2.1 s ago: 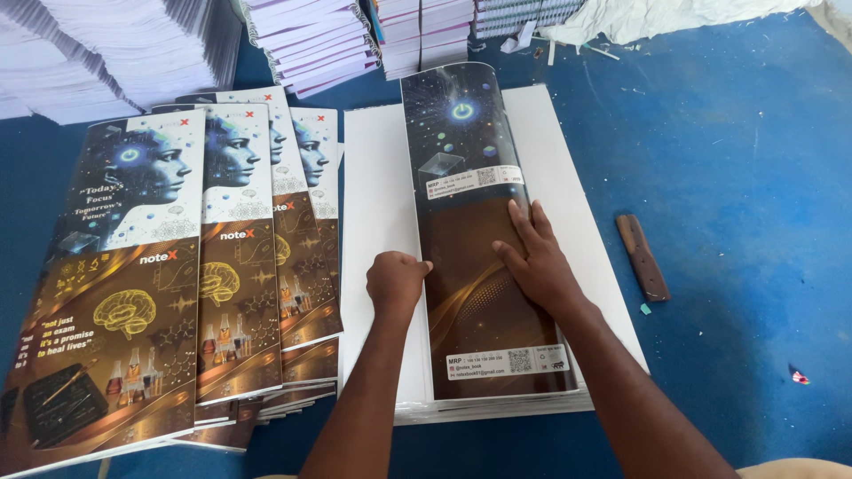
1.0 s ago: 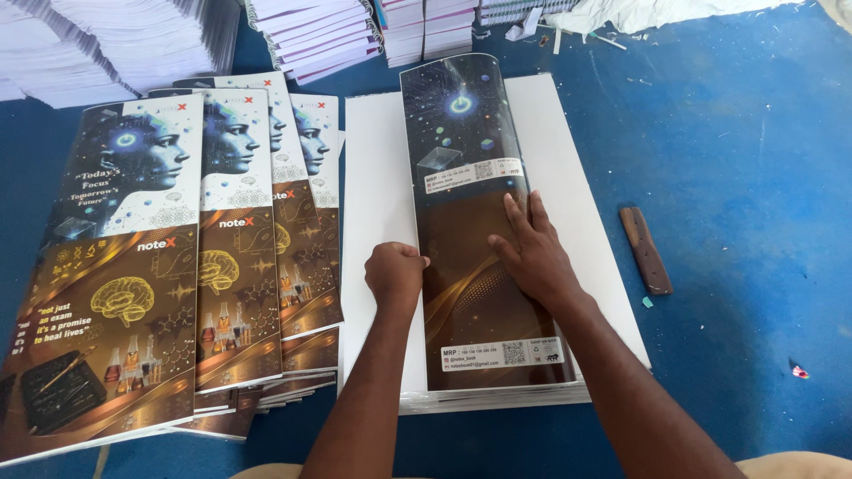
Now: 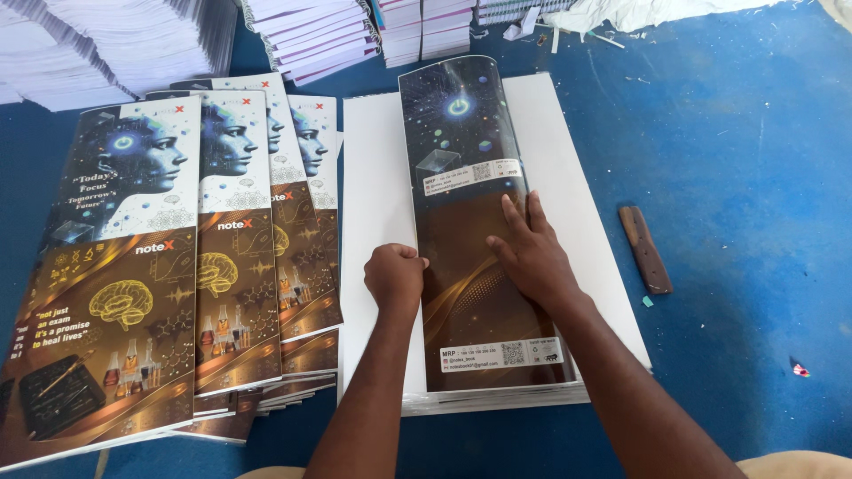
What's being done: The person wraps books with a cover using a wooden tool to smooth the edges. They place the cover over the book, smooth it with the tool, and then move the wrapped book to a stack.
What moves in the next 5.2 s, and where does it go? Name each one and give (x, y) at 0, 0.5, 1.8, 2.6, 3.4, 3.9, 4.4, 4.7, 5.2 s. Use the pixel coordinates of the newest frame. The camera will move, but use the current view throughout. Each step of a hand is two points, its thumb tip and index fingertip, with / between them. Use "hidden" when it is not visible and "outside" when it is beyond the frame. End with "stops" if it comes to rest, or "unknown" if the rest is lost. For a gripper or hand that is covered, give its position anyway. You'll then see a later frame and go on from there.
flat brown wooden tool: (644, 249) (644, 249) (644, 249) (644, 249) (644, 249) (644, 249) (646, 240) (642, 241) (629, 222)
left hand: (425, 261)/(414, 258) (423, 261)/(413, 256) (467, 257)/(470, 204) (465, 255)/(471, 209) (481, 278)/(467, 203) (481, 279)/(467, 207) (475, 286)/(463, 212) stops
right hand: (490, 241)/(507, 196) (488, 241)/(505, 197) (485, 221)/(489, 173) (476, 224)/(505, 172) (490, 209)/(505, 171) (548, 192)/(547, 170) (630, 212)/(650, 211) (631, 237)/(656, 228) (623, 220)/(632, 209)

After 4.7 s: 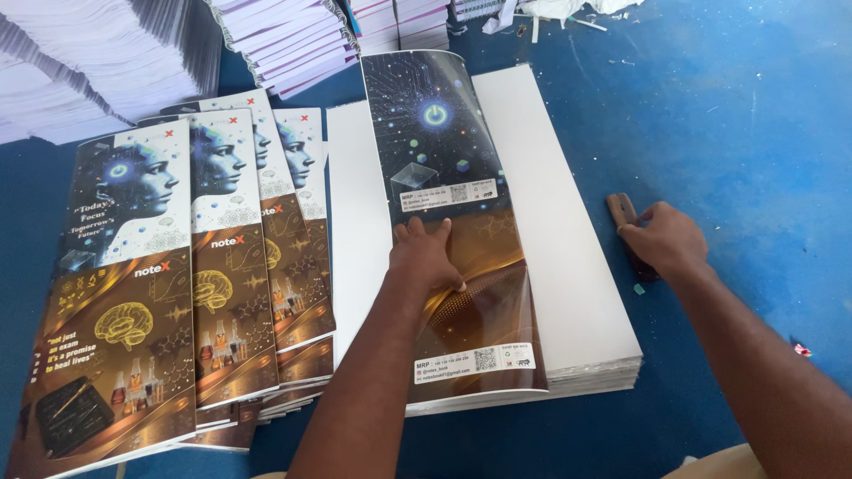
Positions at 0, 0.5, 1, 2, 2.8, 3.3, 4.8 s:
flat brown wooden tool: (632, 237) (616, 218) (527, 228) (514, 256) (499, 211) (492, 187) (488, 138)
right hand: (622, 232)/(648, 221) (611, 216)/(621, 203) (535, 232)/(517, 207) (521, 254)/(503, 238) (508, 211)/(492, 192) (502, 189)/(487, 172) (497, 146)/(492, 126)

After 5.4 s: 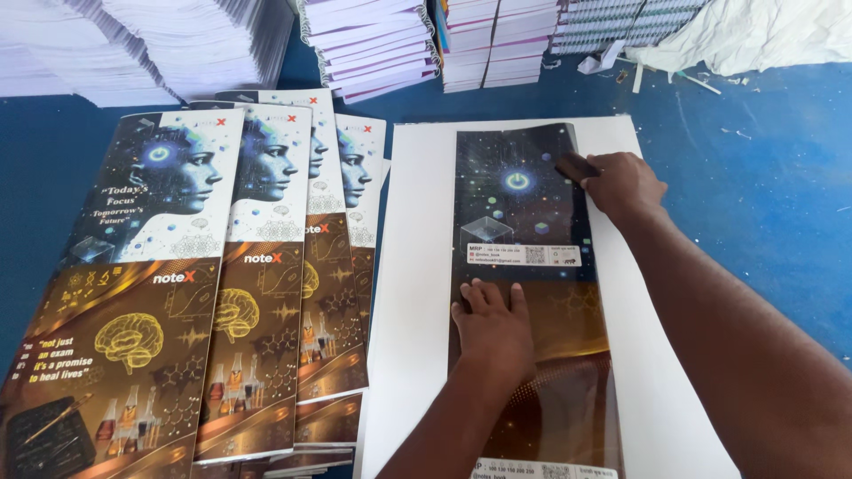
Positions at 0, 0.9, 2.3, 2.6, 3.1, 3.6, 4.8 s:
flat brown wooden tool: (590, 177) (586, 147) (577, 188) (577, 204) (583, 236) (586, 254) (589, 306)
right hand: (584, 184)/(589, 159) (581, 151)/(586, 135) (578, 190)/(570, 176) (581, 206)/(574, 186) (585, 237)/(574, 212) (588, 259)/(575, 232) (591, 311)/(578, 283)

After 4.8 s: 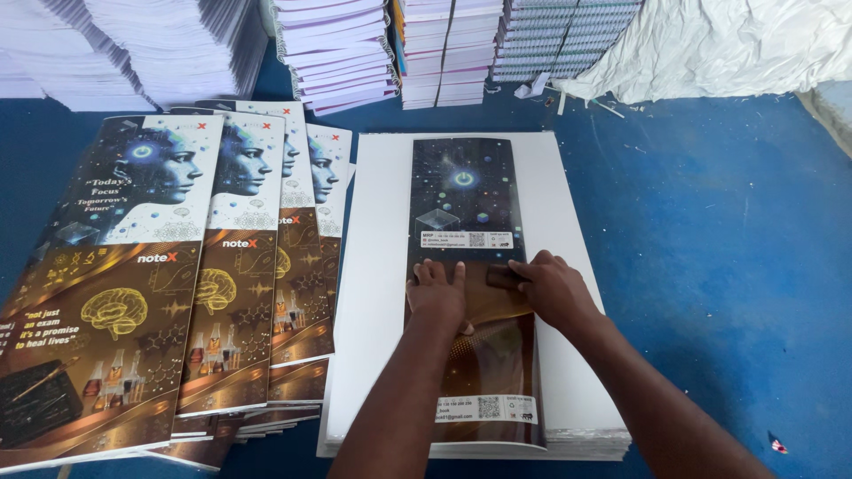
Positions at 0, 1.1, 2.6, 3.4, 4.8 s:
flat brown wooden tool: (520, 279) (524, 319) (531, 361) (535, 385) (549, 419)
right hand: (522, 283)/(512, 262) (525, 319)/(512, 299) (536, 366)/(513, 346) (534, 391)/(511, 376) (546, 421)/(530, 421)

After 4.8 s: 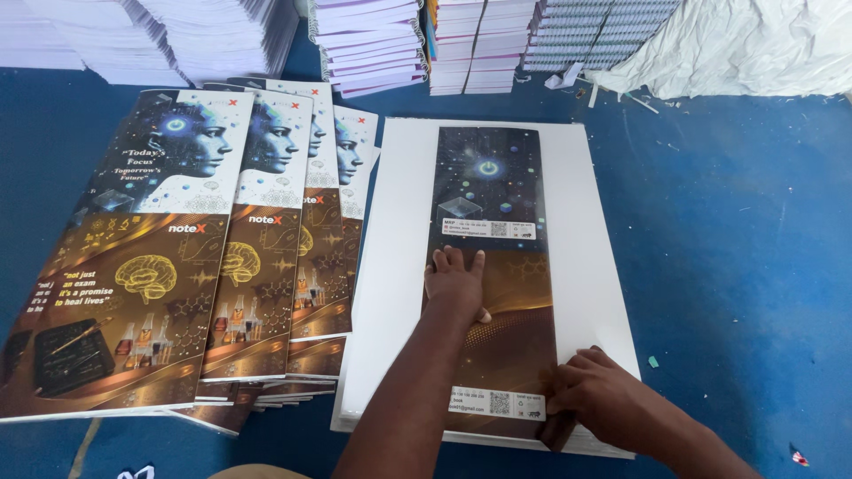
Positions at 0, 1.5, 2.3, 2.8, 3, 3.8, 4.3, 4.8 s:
flat brown wooden tool: (567, 414) (654, 322) stops
left hand: (487, 326)/(480, 249) (488, 321)/(479, 247) (486, 322)/(477, 249) (487, 321)/(477, 248) (487, 321)/(475, 247) (556, 340)/(519, 282) (551, 352)/(527, 286) (535, 336)/(529, 271)
right hand: (564, 415)/(547, 414) (660, 314)/(666, 294) (568, 312)/(575, 294) (547, 313)/(561, 295) (549, 309)/(556, 295) (553, 303)/(549, 301) (557, 289)/(542, 296) (554, 300)/(545, 299)

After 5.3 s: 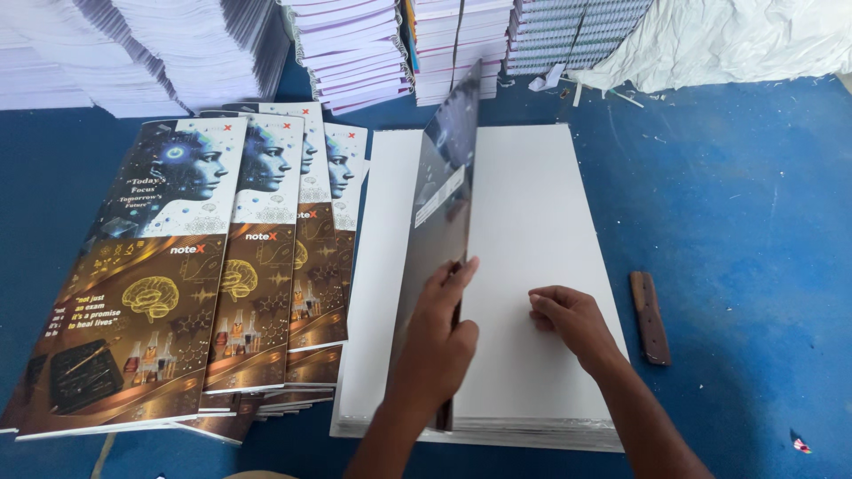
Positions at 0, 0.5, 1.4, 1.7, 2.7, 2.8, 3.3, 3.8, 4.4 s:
blue and brown covered notebook: (437, 239) (411, 238) (328, 229) (263, 221) (183, 245) (177, 248) (158, 245) (158, 246) (178, 243)
left hand: (463, 325)/(472, 260) (407, 312)/(410, 238) (284, 302)/(273, 226) (228, 297)/(213, 227) (125, 334)/(116, 300) (121, 340)/(111, 309) (155, 325)/(106, 320) (173, 324)/(138, 290) (323, 299)/(310, 275)

